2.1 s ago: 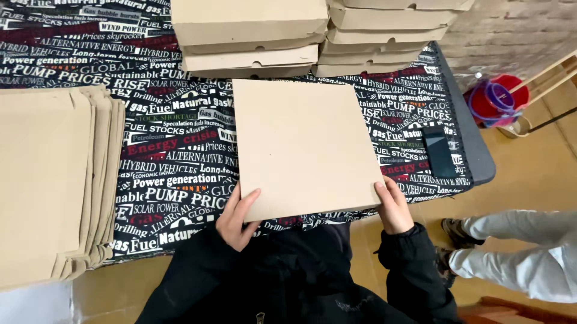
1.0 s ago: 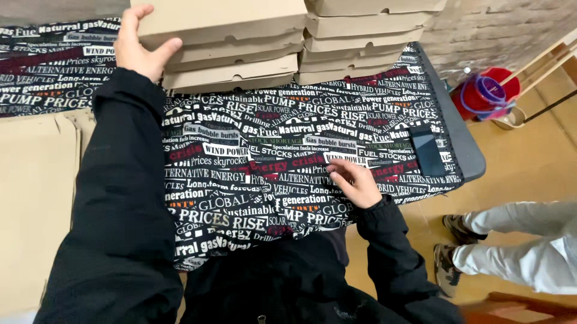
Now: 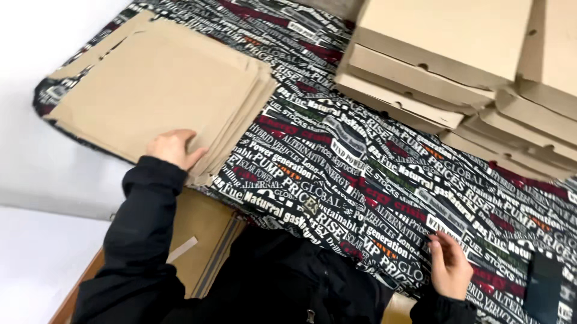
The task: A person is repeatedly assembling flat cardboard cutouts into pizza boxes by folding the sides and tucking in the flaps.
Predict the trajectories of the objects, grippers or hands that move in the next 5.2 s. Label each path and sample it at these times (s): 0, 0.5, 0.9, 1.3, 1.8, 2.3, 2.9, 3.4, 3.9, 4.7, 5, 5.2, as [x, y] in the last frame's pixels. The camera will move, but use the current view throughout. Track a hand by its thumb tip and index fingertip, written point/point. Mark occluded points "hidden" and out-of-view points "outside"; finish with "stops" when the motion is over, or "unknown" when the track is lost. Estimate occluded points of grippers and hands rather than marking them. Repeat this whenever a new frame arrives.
cardboard pizza box cutout: [151, 95] [149, 91] [260, 132] [336, 187] [342, 177] [345, 177] [319, 161] [321, 151] [323, 150] [321, 152] [330, 151] [351, 167]
left hand: [206, 149]/[193, 135] [184, 137]/[185, 134] [245, 201]/[247, 197] [290, 247]/[293, 246] [256, 228]/[259, 212] [277, 231]/[282, 224] [258, 192]/[258, 186] [335, 253]/[320, 246] [335, 242]/[322, 241] [336, 248]/[322, 243] [348, 256]/[339, 235] [336, 249]/[323, 213]
right hand: [437, 243]/[440, 233] [437, 243]/[439, 233] [432, 243]/[435, 233] [400, 274]/[421, 241] [405, 255]/[414, 259] [407, 264]/[424, 242] [357, 244]/[358, 226] [335, 234]/[345, 223] [340, 236]/[345, 229] [342, 232]/[348, 229] [346, 233]/[353, 231] [372, 242]/[379, 243]

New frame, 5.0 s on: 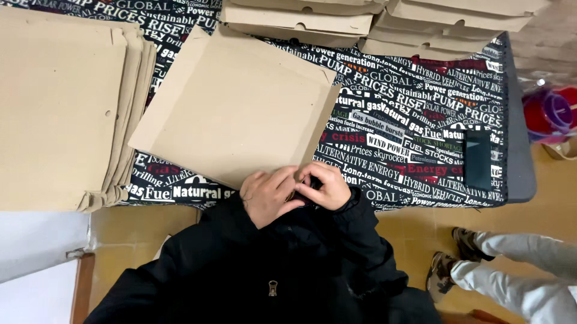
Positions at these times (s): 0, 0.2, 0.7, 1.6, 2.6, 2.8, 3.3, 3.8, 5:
cardboard pizza box cutout: [238, 108] [267, 117] [302, 117] [375, 104] [402, 102] [395, 106] [385, 115] stops
cardboard pizza box cutout with finger hole: [50, 110] [50, 110] [50, 110] [50, 110] [50, 110] [50, 110] [50, 110] [9, 113] [215, 129]
left hand: [303, 205]/[287, 189] [287, 206]/[261, 176] [236, 189]/[223, 158] [309, 166]/[299, 162] [341, 165]/[335, 133] [315, 167]/[309, 138] [105, 166]/[88, 168] [90, 166]/[94, 160] [130, 213]/[124, 185]
right hand: [293, 185]/[300, 180] [321, 182]/[329, 180] [360, 172]/[374, 143] [437, 156]/[443, 137] [453, 140]/[474, 123] [447, 152]/[468, 134] [327, 175]/[327, 158] [300, 189]/[295, 177] [255, 197]/[254, 186]

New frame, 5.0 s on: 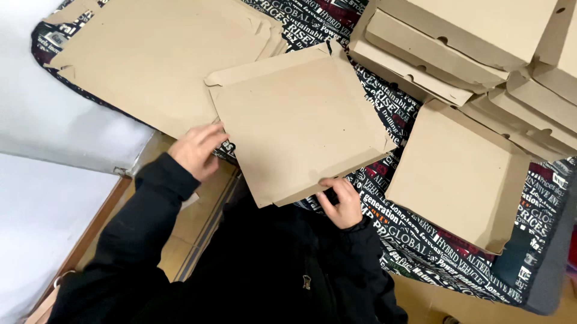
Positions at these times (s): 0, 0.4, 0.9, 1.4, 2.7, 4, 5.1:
cardboard pizza box cutout with finger hole: [298, 126] [299, 139] [301, 135] [300, 134] [282, 145] [308, 222] [303, 127]
left hand: [216, 160]/[225, 138] [209, 120]/[209, 103] [221, 119]/[221, 103] [218, 123]/[218, 118] [187, 111]/[188, 108] [272, 114]/[281, 114] [225, 87]/[224, 77]
right hand: [316, 192]/[320, 184] [332, 203]/[335, 195] [327, 203]/[331, 196] [328, 202]/[331, 195] [415, 220]/[421, 199] [428, 160]/[409, 147] [435, 190]/[423, 178]

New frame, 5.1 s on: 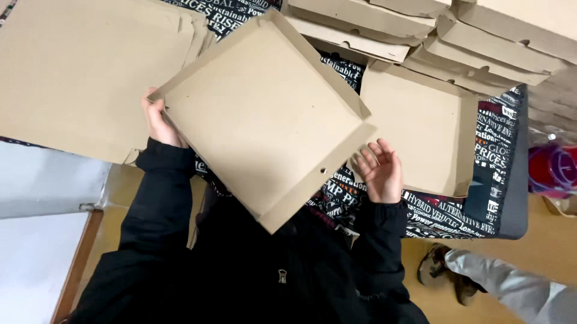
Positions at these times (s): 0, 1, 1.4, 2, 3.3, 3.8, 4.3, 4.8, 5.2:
cardboard pizza box cutout: [422, 128] [413, 132] [449, 146] [443, 137] [334, 130] [341, 129] [329, 129] [327, 141] [328, 134]
cardboard pizza box cutout with finger hole: [261, 119] [255, 112] [272, 104] [307, 114] hidden hidden hidden hidden hidden
left hand: [160, 98]/[157, 87] [160, 129]/[152, 122] [178, 138]/[171, 134] [232, 146]/[223, 138] [273, 177]/[260, 136] [266, 197]/[258, 141] [299, 55]/[290, 46] [298, 47]/[303, 50] [284, 39]/[283, 49]
right hand: [395, 152]/[381, 143] [432, 195]/[423, 201] [473, 216]/[479, 213] [436, 220]/[454, 215] [292, 185]/[293, 167] [290, 199]/[302, 170] [384, 192]/[403, 184] [381, 193]/[397, 181] [384, 198]/[402, 180]

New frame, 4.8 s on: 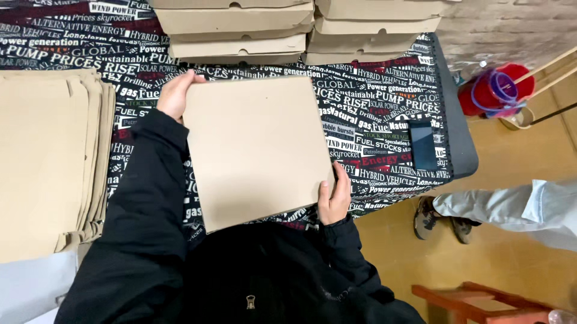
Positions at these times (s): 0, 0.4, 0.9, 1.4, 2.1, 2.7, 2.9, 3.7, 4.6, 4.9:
cardboard pizza box cutout: [258, 151] [250, 146] [307, 61] outside outside outside stops
cardboard pizza box cutout: [36, 164] [36, 164] [36, 164] [36, 164] [36, 164] [36, 164] [36, 164] outside [171, 155] [242, 162]
left hand: [194, 71]/[202, 73] [170, 71]/[174, 81] outside [362, 22]/outside outside [288, 88]/[281, 56] [194, 131]/[186, 121] [84, 201]/[66, 205] [160, 249]/[172, 237] [206, 235]/[210, 228]
right hand: [325, 181]/[336, 164] [329, 185]/[340, 162] [411, 139]/[416, 122] [500, 31]/[494, 28] outside [334, 118]/[347, 95] [306, 161]/[309, 141] [295, 170]/[297, 154] [311, 163]/[312, 150] [347, 162]/[338, 155]

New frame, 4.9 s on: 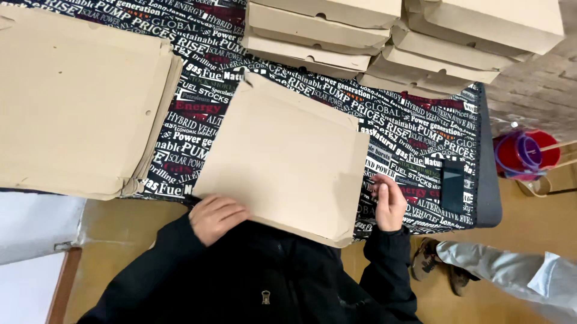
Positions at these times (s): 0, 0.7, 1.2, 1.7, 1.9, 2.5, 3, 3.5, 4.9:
cardboard pizza box cutout: [283, 160] [292, 150] [312, 155] [309, 136] [308, 138] [308, 137] [300, 135] [269, 135] [280, 149]
left hand: [246, 219]/[249, 214] [226, 185]/[226, 182] [263, 210]/[274, 193] [275, 209]/[271, 206] [275, 211]/[272, 208] [270, 206]/[267, 206] [239, 194]/[237, 191] [254, 205]/[252, 189] [245, 212]/[245, 201]
right hand: [385, 185]/[378, 176] [346, 217]/[343, 210] [328, 226]/[331, 224] [300, 201]/[305, 199] [298, 202]/[302, 201] [293, 204]/[297, 202] [314, 204]/[316, 194] [312, 206]/[310, 199] [351, 106]/[342, 105]

